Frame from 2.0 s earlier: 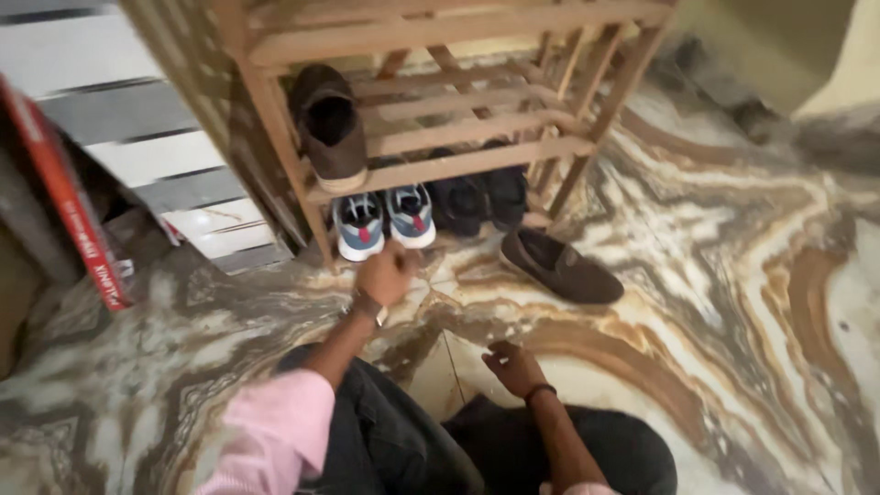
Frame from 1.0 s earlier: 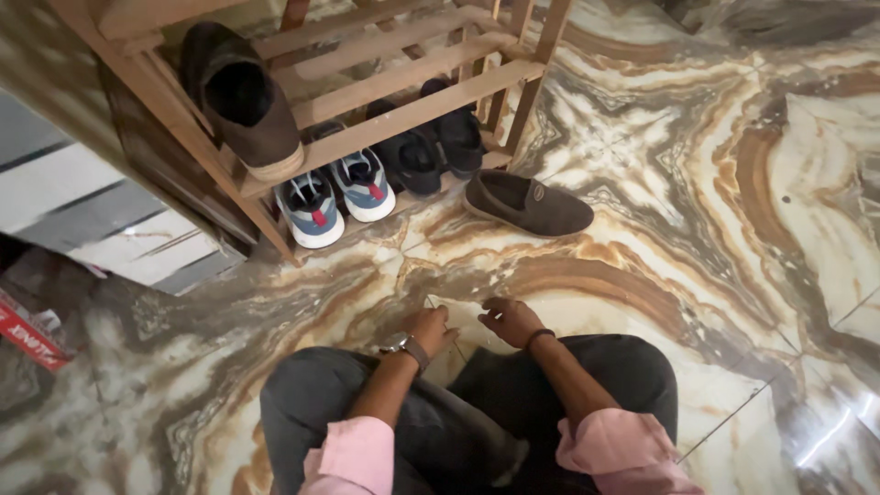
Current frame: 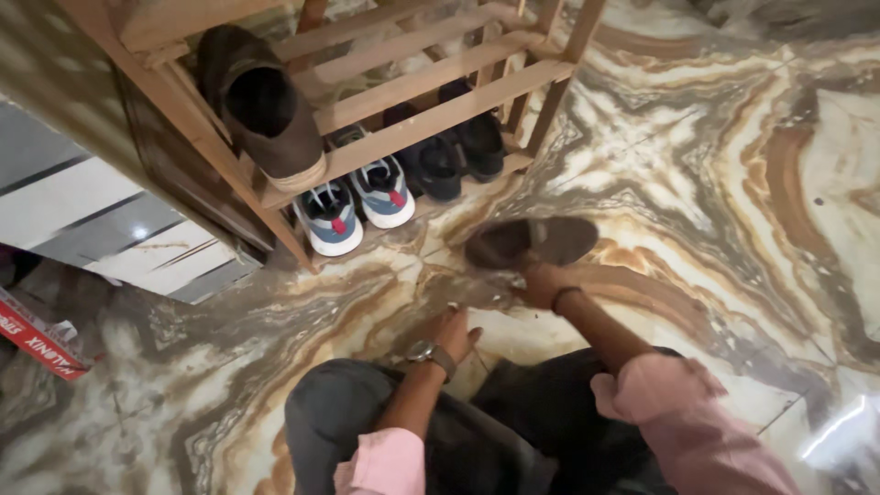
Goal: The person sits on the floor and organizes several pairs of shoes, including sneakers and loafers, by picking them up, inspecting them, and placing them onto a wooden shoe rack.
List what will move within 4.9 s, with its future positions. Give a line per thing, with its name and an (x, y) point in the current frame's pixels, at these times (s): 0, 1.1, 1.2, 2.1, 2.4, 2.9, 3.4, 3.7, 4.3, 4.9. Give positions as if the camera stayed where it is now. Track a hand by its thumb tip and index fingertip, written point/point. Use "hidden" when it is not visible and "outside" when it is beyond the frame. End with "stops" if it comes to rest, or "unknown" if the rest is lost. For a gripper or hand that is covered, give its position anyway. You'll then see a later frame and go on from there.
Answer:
brown suede loafer: (531, 243) (506, 275) (500, 275) (497, 273) (496, 273) (498, 271) (502, 271) (488, 274) stops
left hand: (479, 330)/(464, 310) (492, 349)/(480, 317) (492, 350)/(480, 321) (501, 336)/(474, 299) (501, 336)/(471, 302) (507, 336)/(475, 301) (516, 337)/(487, 303) (516, 347)/(492, 322) (506, 340)/(490, 322) (504, 346)/(485, 333)
right hand: (511, 290)/(519, 270) (518, 335)/(522, 314) (518, 336)/(520, 312) (516, 343)/(518, 309) (511, 346)/(523, 301) (512, 347)/(526, 290) (513, 353)/(525, 289) (515, 353)/(521, 286) (527, 315)/(540, 286) (533, 310)/(545, 302)

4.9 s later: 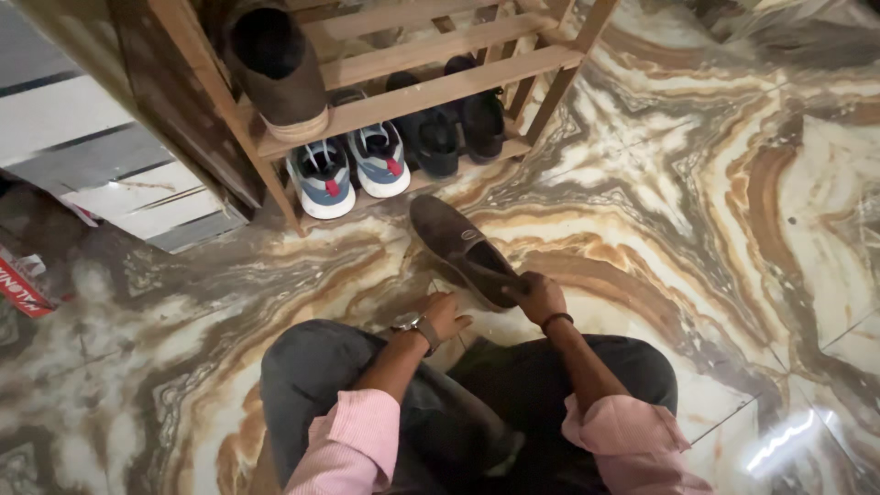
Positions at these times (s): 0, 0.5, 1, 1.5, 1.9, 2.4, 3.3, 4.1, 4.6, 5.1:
brown suede loafer: (465, 249) (511, 241) (450, 78) (367, 42) (353, 39) (351, 55) stops
blue and white sneaker: (378, 158) (378, 158) (378, 158) (378, 158) (378, 158) (378, 158) (378, 158) (390, 155) (411, 185) (431, 233)
left hand: (472, 321)/(456, 308) (476, 320)/(459, 308) (479, 314)/(464, 291) (479, 309)/(466, 285) (477, 308)/(464, 285) (469, 313)/(454, 295) (464, 297)/(450, 293) (415, 169)/(404, 168) (459, 246)/(446, 238) (489, 325)/(480, 299)
right hand: (505, 289)/(518, 283) (537, 293)/(550, 292) (478, 148)/(500, 155) (379, 68)/(403, 70) (370, 101)/(393, 75) (494, 293)/(494, 290) (488, 296)/(490, 280) (498, 292)/(500, 276) (491, 291)/(493, 275) (489, 287)/(490, 273)

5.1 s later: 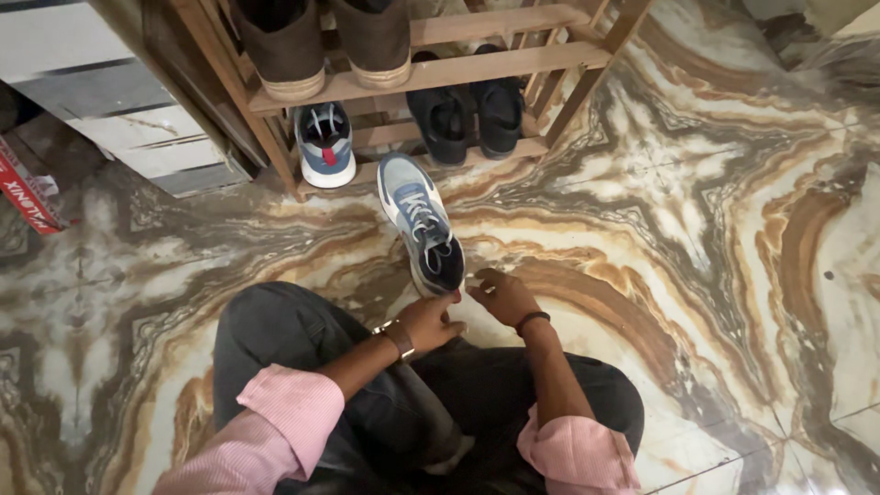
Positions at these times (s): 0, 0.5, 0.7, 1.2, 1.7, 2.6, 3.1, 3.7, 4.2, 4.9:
blue and white sneaker: (419, 223) (423, 224) (420, 225) (427, 235) (448, 255) (490, 263) (572, 96) (573, 22) stops
left hand: (461, 328)/(459, 300) (445, 331)/(457, 297) (448, 335)/(462, 297) (453, 347)/(469, 313) (453, 336)/(448, 322) (447, 329)/(441, 314) (454, 331)/(447, 311) (457, 325)/(449, 305) (450, 323)/(444, 302) (412, 194)/(396, 182)
right hand: (470, 290)/(476, 275) (459, 298)/(465, 295) (460, 293)/(468, 295) (465, 306)/(474, 306) (496, 300)/(513, 299) (531, 302)/(548, 307) (603, 171)/(619, 196) (589, 19)/(612, 42) (513, 227)/(526, 217) (453, 298)/(461, 291)

